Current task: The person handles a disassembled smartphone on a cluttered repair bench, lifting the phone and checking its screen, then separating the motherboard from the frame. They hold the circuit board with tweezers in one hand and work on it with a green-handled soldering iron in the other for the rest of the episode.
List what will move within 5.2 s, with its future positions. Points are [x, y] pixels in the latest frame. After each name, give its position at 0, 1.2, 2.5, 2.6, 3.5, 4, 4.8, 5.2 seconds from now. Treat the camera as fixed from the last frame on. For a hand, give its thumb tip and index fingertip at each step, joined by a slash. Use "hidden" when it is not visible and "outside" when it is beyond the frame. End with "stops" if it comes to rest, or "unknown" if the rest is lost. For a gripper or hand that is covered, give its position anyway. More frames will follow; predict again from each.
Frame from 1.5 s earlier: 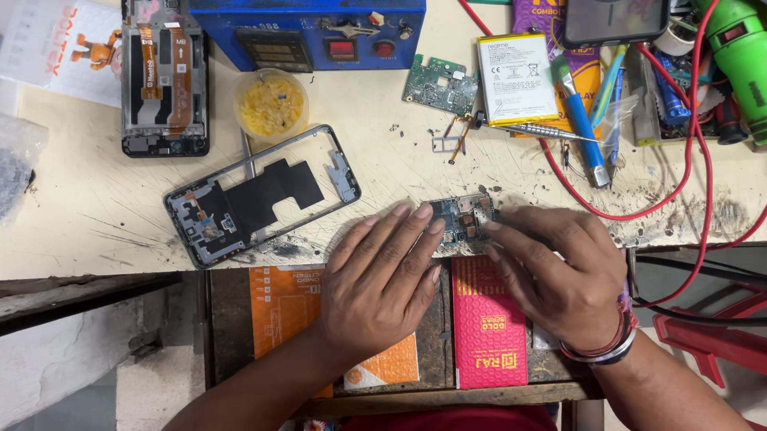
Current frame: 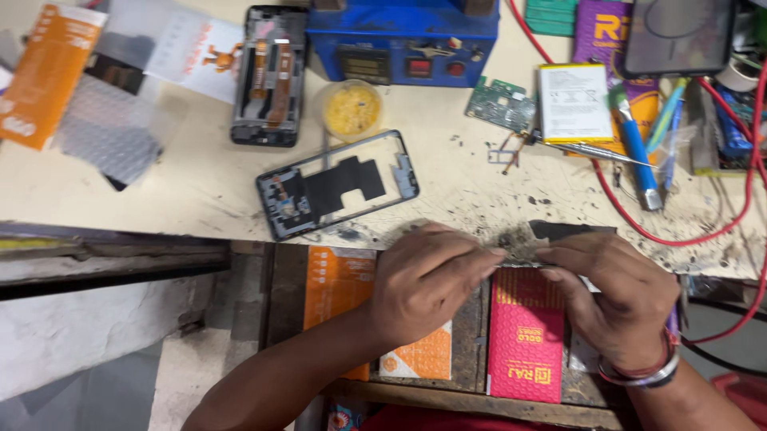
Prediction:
blue-green phone motherboard: [518, 249] [504, 200] [518, 191] [516, 188] [518, 188] [523, 181] [514, 197] [523, 191]
left hand: [492, 271]/[498, 253] [513, 215]/[516, 194] [517, 213]/[518, 189] [523, 210]/[521, 186] [519, 203]/[519, 186] [313, 85]/[310, 70] [494, 214]/[486, 147] [521, 212]/[531, 160]
right hand: [543, 263]/[548, 252] [539, 204]/[543, 190] [541, 187]/[553, 178] [540, 185]/[554, 176] [521, 209]/[543, 173] [539, 198]/[547, 175] [545, 200]/[539, 173] [554, 194]/[573, 176]

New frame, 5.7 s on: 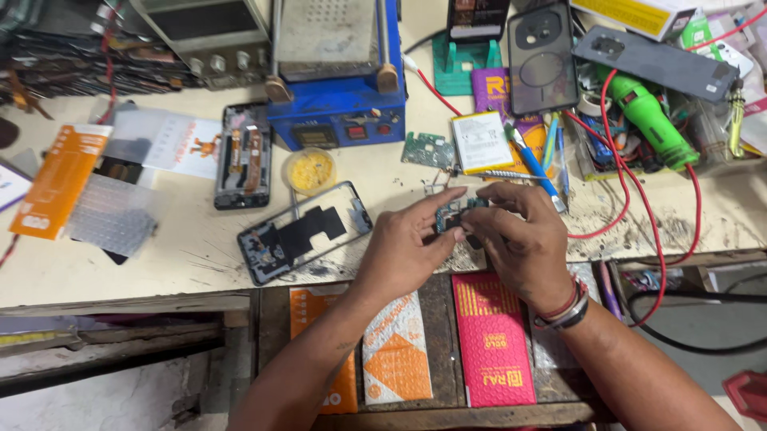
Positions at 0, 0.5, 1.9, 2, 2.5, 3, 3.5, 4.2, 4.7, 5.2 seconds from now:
blue-green phone motherboard: [459, 214] [455, 209] [463, 207] [465, 208] [466, 215] [461, 198] [468, 197] [452, 232] [463, 235] [464, 234]
left hand: [462, 236]/[462, 189] [465, 231]/[467, 181] [465, 221]/[463, 185] [465, 225]/[463, 187] [460, 216]/[468, 193] [462, 218]/[461, 203] [246, 144]/[239, 135] [440, 265]/[440, 218] [451, 265]/[444, 225] [438, 257]/[439, 228]
right hand: [471, 227]/[471, 214] [470, 220]/[475, 206] [477, 222]/[478, 213] [476, 223]/[479, 214] [484, 214]/[493, 206] [476, 225]/[489, 187] [481, 214]/[490, 184] [476, 226]/[463, 208] [514, 209]/[510, 196] outside

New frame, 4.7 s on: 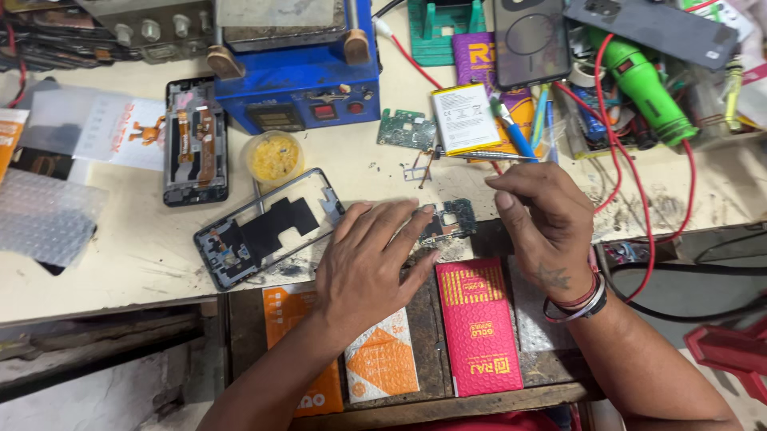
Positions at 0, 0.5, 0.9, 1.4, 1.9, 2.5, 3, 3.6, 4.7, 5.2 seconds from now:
blue-green phone motherboard: [446, 221] [447, 220] [447, 220] [447, 220] [447, 220] [447, 220] [447, 220] [445, 224] [437, 234] [440, 233]
green-handled soldering iron: hidden outside outside hidden hidden [653, 225] [586, 220] [602, 215] [575, 220] [587, 217]
left hand: [434, 255]/[425, 212] [420, 246]/[420, 215] [415, 240]/[417, 214] [414, 238]/[416, 212] [420, 238]/[421, 213] [428, 240]/[422, 207] [414, 238]/[418, 204] [428, 248]/[432, 220] [420, 260]/[421, 244] [420, 265]/[423, 246]
right hand: [500, 193]/[496, 179] outside outside unknown

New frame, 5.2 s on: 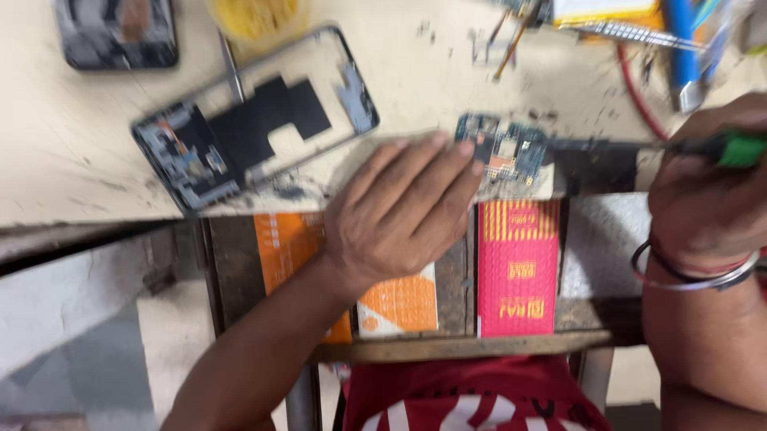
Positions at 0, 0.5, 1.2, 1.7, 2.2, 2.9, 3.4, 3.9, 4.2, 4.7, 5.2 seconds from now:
blue-green phone motherboard: [501, 147] [494, 147] [498, 147] [470, 149] [473, 154] [474, 153] stops
green-handled soldering iron: [725, 148] [681, 171] [733, 170] [740, 148] [730, 156] outside outside hidden hidden hidden hidden
black phone midframe: [254, 120] [254, 120] [254, 120] [254, 120] [254, 120] [254, 120] [254, 120] [254, 120] [266, 120] outside [18, 32]
metal tweezers: [234, 74] [234, 74] [234, 74] [234, 74] [234, 74] [234, 74] [234, 74] [234, 74] [234, 74] [234, 74] [251, 98]
left hand: [466, 188]/[474, 164] [461, 198]/[473, 180] [474, 199]/[483, 154] [458, 170]/[466, 150] [462, 191]/[455, 139] [498, 229]/[521, 202] [434, 283]/[448, 264] [285, 187]/[243, 147] [261, 171]/[242, 168] [71, 48]/[40, 46] [241, 135]/[212, 147]
right hand: outside/[708, 149] [757, 140]/[711, 153] outside/[746, 160] outside outside outside outside outside/[759, 88] outside/[715, 77] [764, 108]/[707, 88] outside/[730, 95]

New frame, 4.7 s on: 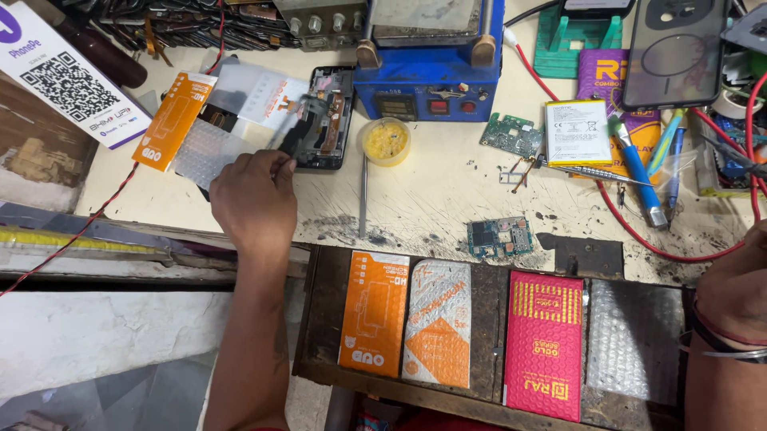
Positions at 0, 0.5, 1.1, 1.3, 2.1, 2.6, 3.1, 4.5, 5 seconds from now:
green-handled soldering iron: hidden hidden [755, 231] [748, 229] [691, 199] [730, 218] [734, 222] [731, 223] [645, 226]
black phone midframe: [295, 132] [280, 152] stops
metal tweezers: [363, 198] [369, 193] [340, 175] [364, 117] [341, 198] [342, 140] [385, 139] [404, 190] [431, 211]
left hand: [294, 160]/[283, 158] [356, 214]/[338, 218] [355, 190]/[340, 172] [377, 142]/[363, 108] [365, 189]/[370, 177] [358, 137]/[364, 133] [395, 136]/[389, 136] [417, 192]/[420, 183] [443, 210]/[446, 202]
right hand: outside/[741, 235] outside/[764, 243] outside/[758, 249] outside/[746, 241] [731, 231]/[700, 223] outside/[729, 235] outside/[731, 236] outside/[742, 227] [628, 224]/[628, 211]

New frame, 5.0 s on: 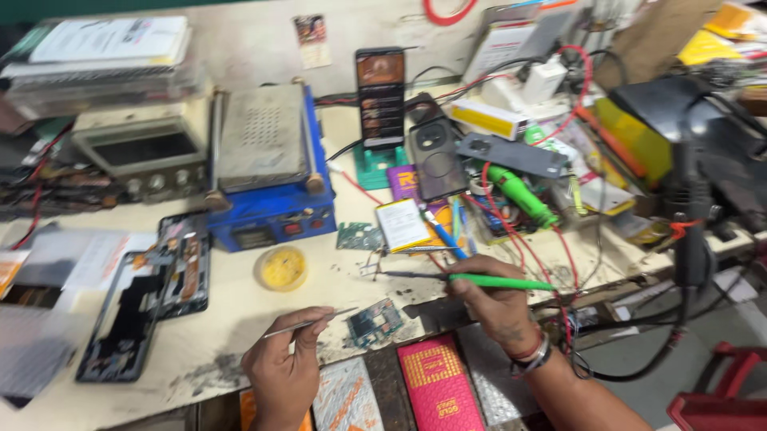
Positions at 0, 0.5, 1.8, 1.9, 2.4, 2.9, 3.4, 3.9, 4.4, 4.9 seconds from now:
green-handled soldering iron: [467, 279] [487, 279] [473, 305] [475, 305] [472, 305] [468, 306] stops
metal tweezers: [309, 322] [316, 329] [339, 340] [339, 340] [339, 342] [339, 343] stops
left hand: [320, 317]/[321, 309] [336, 318]/[334, 315] [358, 330]/[344, 326] [359, 329]/[345, 325] [357, 331]/[347, 327] stops
right hand: [457, 281]/[454, 272] [488, 267]/[480, 275] [465, 291]/[470, 303] [465, 291]/[468, 302] [461, 291]/[466, 304] [457, 292]/[462, 307] stops

